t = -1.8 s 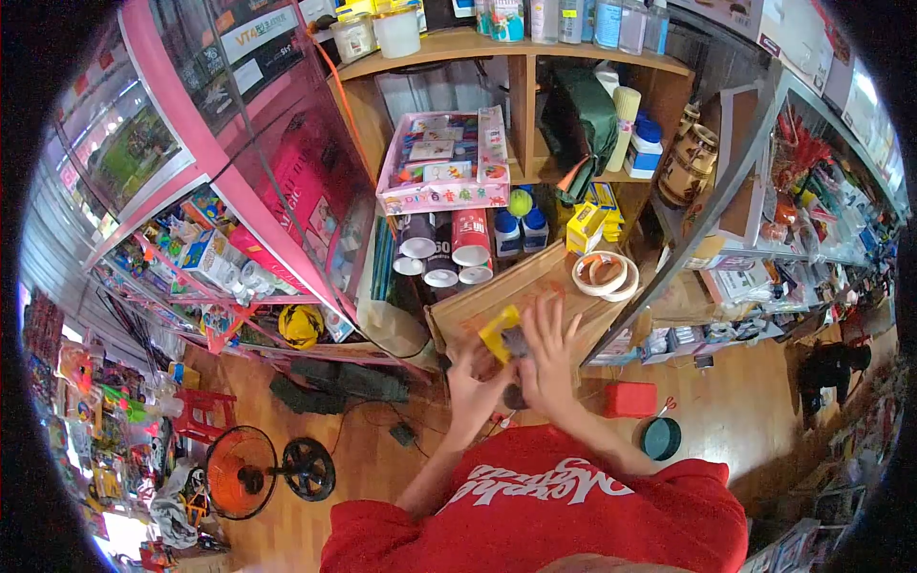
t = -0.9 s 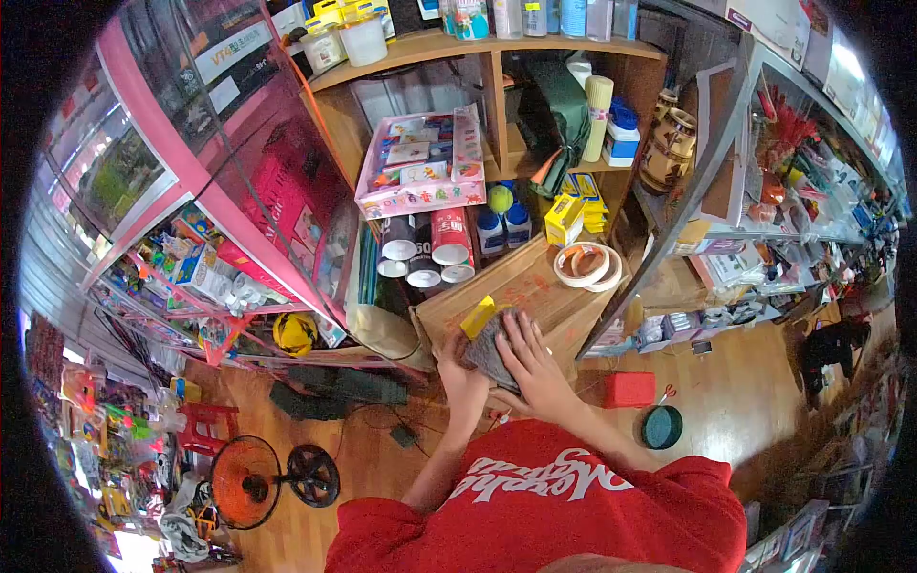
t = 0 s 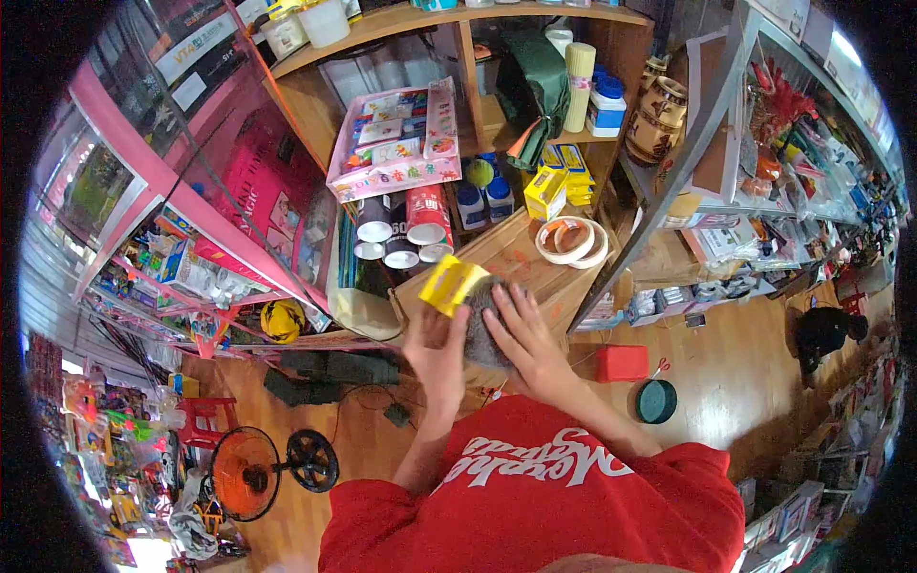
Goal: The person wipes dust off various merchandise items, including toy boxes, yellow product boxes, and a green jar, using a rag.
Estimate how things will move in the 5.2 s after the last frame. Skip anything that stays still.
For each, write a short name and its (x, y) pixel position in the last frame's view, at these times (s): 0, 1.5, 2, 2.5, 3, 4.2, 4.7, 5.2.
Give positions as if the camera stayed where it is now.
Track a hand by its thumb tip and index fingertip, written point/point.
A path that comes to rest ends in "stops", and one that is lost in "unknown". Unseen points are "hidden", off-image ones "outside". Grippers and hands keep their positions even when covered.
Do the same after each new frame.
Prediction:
gray rag: (487, 327) (518, 310) (511, 306) (500, 303) (485, 297) (509, 333) (522, 319) (509, 266)
yellow product box: (451, 288) (459, 293) (454, 291) (452, 300) (451, 314) (451, 301) (444, 281) (475, 296)
left hand: (461, 311)/(440, 289) (497, 325)/(452, 302) (492, 325)/(429, 296) (447, 328)/(419, 295) (466, 341)/(422, 305) (484, 333)/(395, 305) (461, 315)/(397, 279) (488, 328)/(467, 281)
right hand: (504, 357)/(489, 311) (517, 343)/(509, 303) (512, 345)/(499, 311) (501, 346)/(490, 310) (482, 358)/(470, 292) (527, 320)/(494, 306) (574, 315)/(548, 301) (492, 309)/(501, 285)

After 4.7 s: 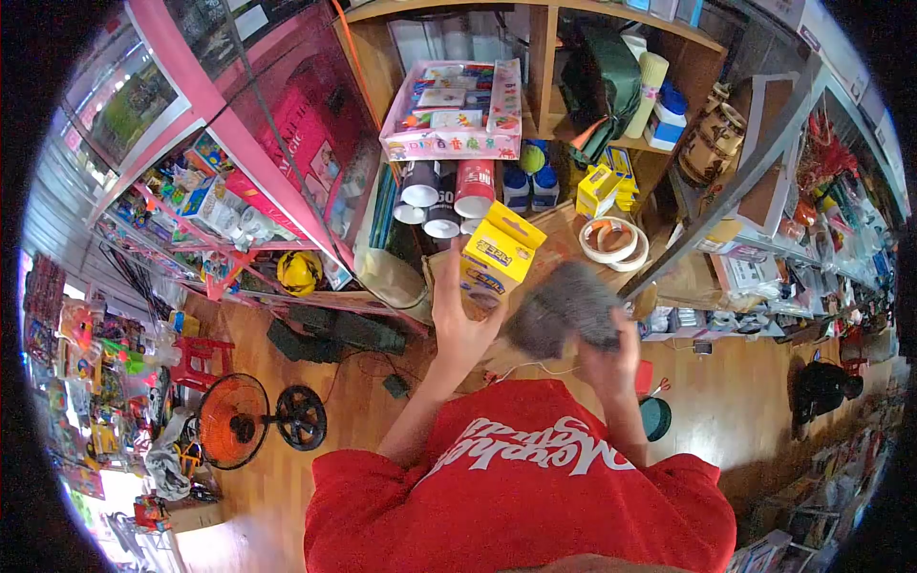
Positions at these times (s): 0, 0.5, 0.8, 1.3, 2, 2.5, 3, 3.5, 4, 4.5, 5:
gray rag: (565, 308) (563, 253) (539, 254) (546, 280) (568, 273) (575, 273) (584, 296) (636, 291) (647, 327) (649, 336) (662, 343)
yellow product box: (497, 255) (523, 277) (503, 268) (482, 257) (549, 314) (552, 313) (544, 301) (533, 262) (561, 209) stops
left hand: (505, 293)/(452, 244) (528, 311)/(520, 259) (507, 306)/(484, 250) (485, 295)/(453, 246) (530, 342)/(535, 289) (531, 342)/(536, 290) (526, 333)/(523, 279) (548, 295)/(509, 253) (576, 242)/(536, 196) (500, 138)/(467, 96) outside
right hand: (616, 313)/(592, 295) (539, 292)/(551, 270) (535, 305)/(532, 284) (571, 312)/(571, 296) (572, 274)/(572, 255) (568, 284)/(567, 267) (580, 283)/(570, 276) (657, 277)/(640, 297) (669, 317)/(650, 326) (666, 323)/(649, 328) (683, 326)/(665, 331)

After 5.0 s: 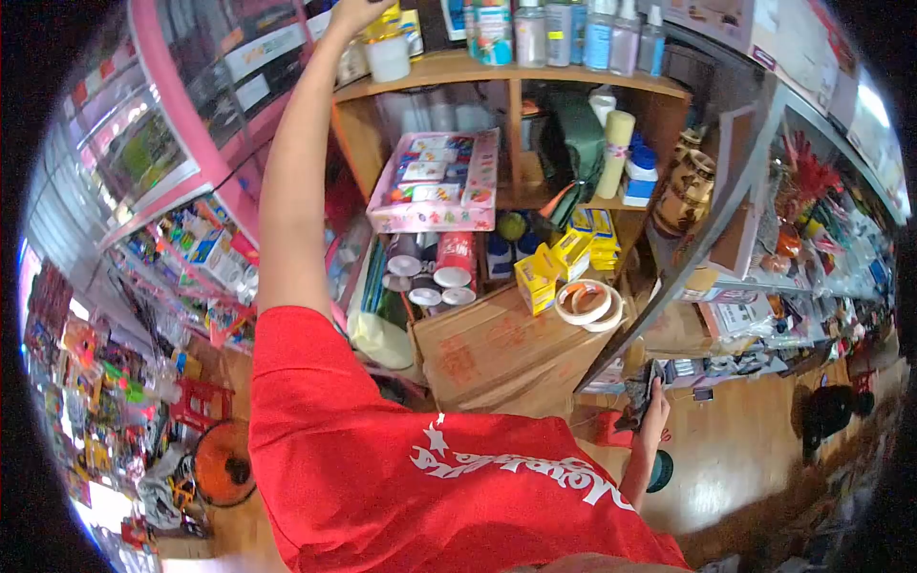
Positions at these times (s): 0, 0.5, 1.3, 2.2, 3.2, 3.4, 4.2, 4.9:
gray rag: (639, 397) (661, 406) (628, 345) (439, 354) (453, 317) (455, 355) (493, 326) (473, 339)
yellow product box: (383, 20) (390, 14) (432, 158) (422, 308) (474, 374) (428, 313) (472, 333) (448, 324)
left hand: (386, 2)/outside (395, 29)/(376, 11) (418, 157)/(416, 124) (411, 324)/(426, 303) (474, 357)/(457, 326) (446, 325)/(426, 296) (477, 352)/(466, 328) (463, 345)/(438, 326)
right hand: (659, 379)/(642, 385) (680, 395)/(666, 393) (640, 335)/(630, 339) (456, 384)/(436, 334) (465, 354)/(468, 284) (468, 388)/(465, 329) (504, 356)/(507, 295) (471, 381)/(493, 308)

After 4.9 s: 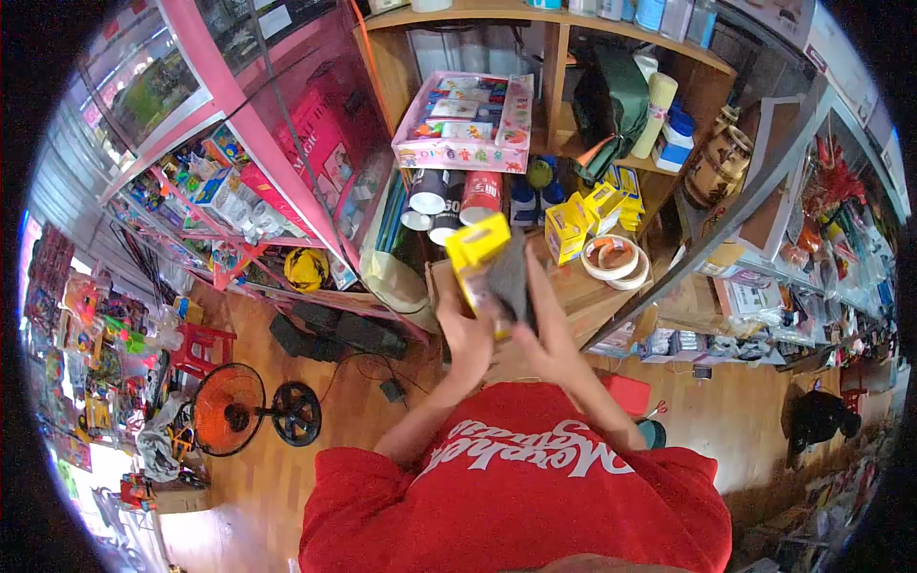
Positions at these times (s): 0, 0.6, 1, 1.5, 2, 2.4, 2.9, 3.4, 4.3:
gray rag: (510, 281) (561, 277) (551, 269) (512, 274) (501, 310) (509, 286) (550, 307) (540, 306) (529, 279)
yellow product box: (480, 264) (519, 269) (509, 269) (499, 242) (493, 248) (466, 242) (501, 246) (486, 243) (507, 276)
left hand: (495, 287)/(468, 266) (486, 302)/(482, 263) (494, 301)/(489, 264) (498, 311)/(471, 265) (475, 292)/(447, 254) (453, 298)/(449, 270) (527, 295)/(463, 241) (502, 284)/(444, 237) (518, 320)/(480, 271)
right hand: (505, 327)/(533, 250) (541, 316)/(536, 275) (523, 326)/(522, 268) (499, 338)/(505, 272) (505, 363)/(494, 312) (528, 353)/(520, 269) (597, 282)/(547, 266) (572, 306)/(562, 294) (533, 321)/(527, 265)

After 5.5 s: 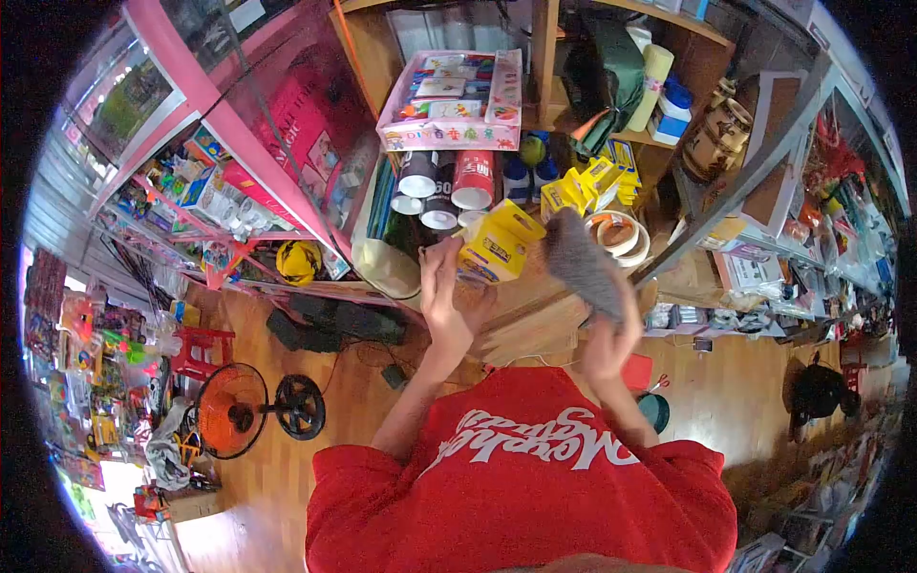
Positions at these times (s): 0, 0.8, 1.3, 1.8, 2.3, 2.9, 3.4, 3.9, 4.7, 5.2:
gray rag: (582, 265) (605, 259) (591, 278) (581, 288) (571, 275) (644, 293) (652, 328) (662, 349) (688, 394) (685, 355)
yellow product box: (497, 246) (528, 276) (555, 309) (545, 309) (544, 307) (529, 261) (534, 220) stops
left hand: (486, 288)/(459, 241) (513, 314)/(492, 268) (535, 335)/(535, 285) (524, 335)/(529, 289) (529, 333)/(527, 282) (532, 294)/(502, 259) (542, 252)/(512, 211) (492, 171)/(447, 125) outside unknown
right hand: (597, 313)/(603, 261) (643, 271)/(628, 255) (580, 289)/(578, 269) (573, 280)/(577, 283) (577, 258)/(578, 271) (687, 274)/(672, 257) (695, 304)/(680, 290) (700, 324)/(682, 314) (715, 389)/(707, 377) (723, 342)/(709, 334)

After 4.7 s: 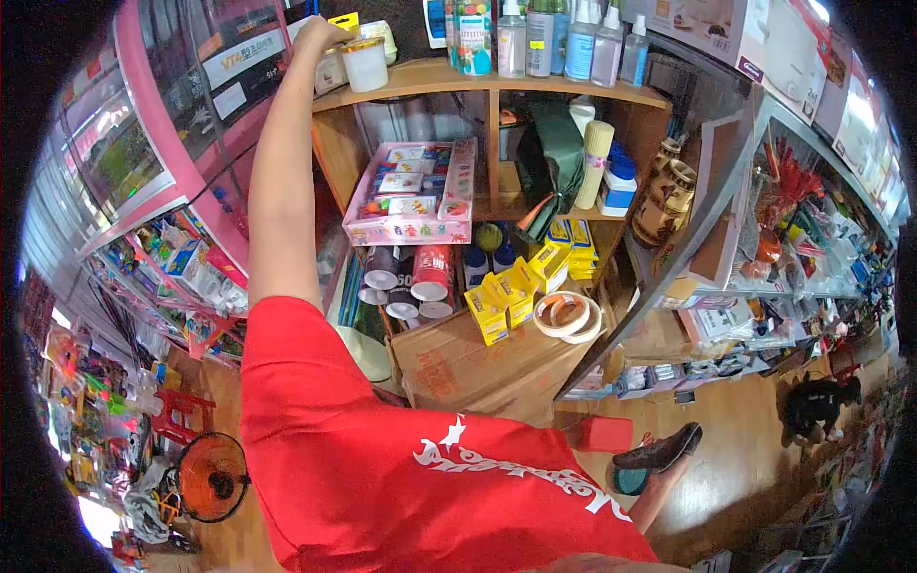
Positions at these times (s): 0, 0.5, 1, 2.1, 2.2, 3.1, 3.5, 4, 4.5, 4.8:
gray rag: (661, 450) (649, 416) (598, 332) (476, 385) (478, 387) (486, 408) (490, 407) (481, 396) (446, 412) (463, 409)
yellow product box: (344, 27) (302, 12) (426, 239) (450, 347) (456, 350) (464, 372) (465, 375) (459, 356) (429, 360) (434, 372)
left hand: (353, 39)/(324, 34) outside (424, 271)/(393, 222) (453, 375)/(427, 331) (458, 379)/(430, 331) (463, 401)/(424, 342) (450, 392)/(434, 333) (453, 379)/(447, 346) (410, 381)/(435, 364) (402, 383)/(436, 360)
right hand: (688, 441)/(678, 431) (686, 397)/(672, 391) (627, 332)/(621, 312) (472, 394)/(487, 331) (474, 397)/(494, 337) (479, 418)/(507, 353) (474, 430)/(506, 359) (482, 410)/(508, 364) (467, 415)/(475, 363) (478, 396)/(481, 337)

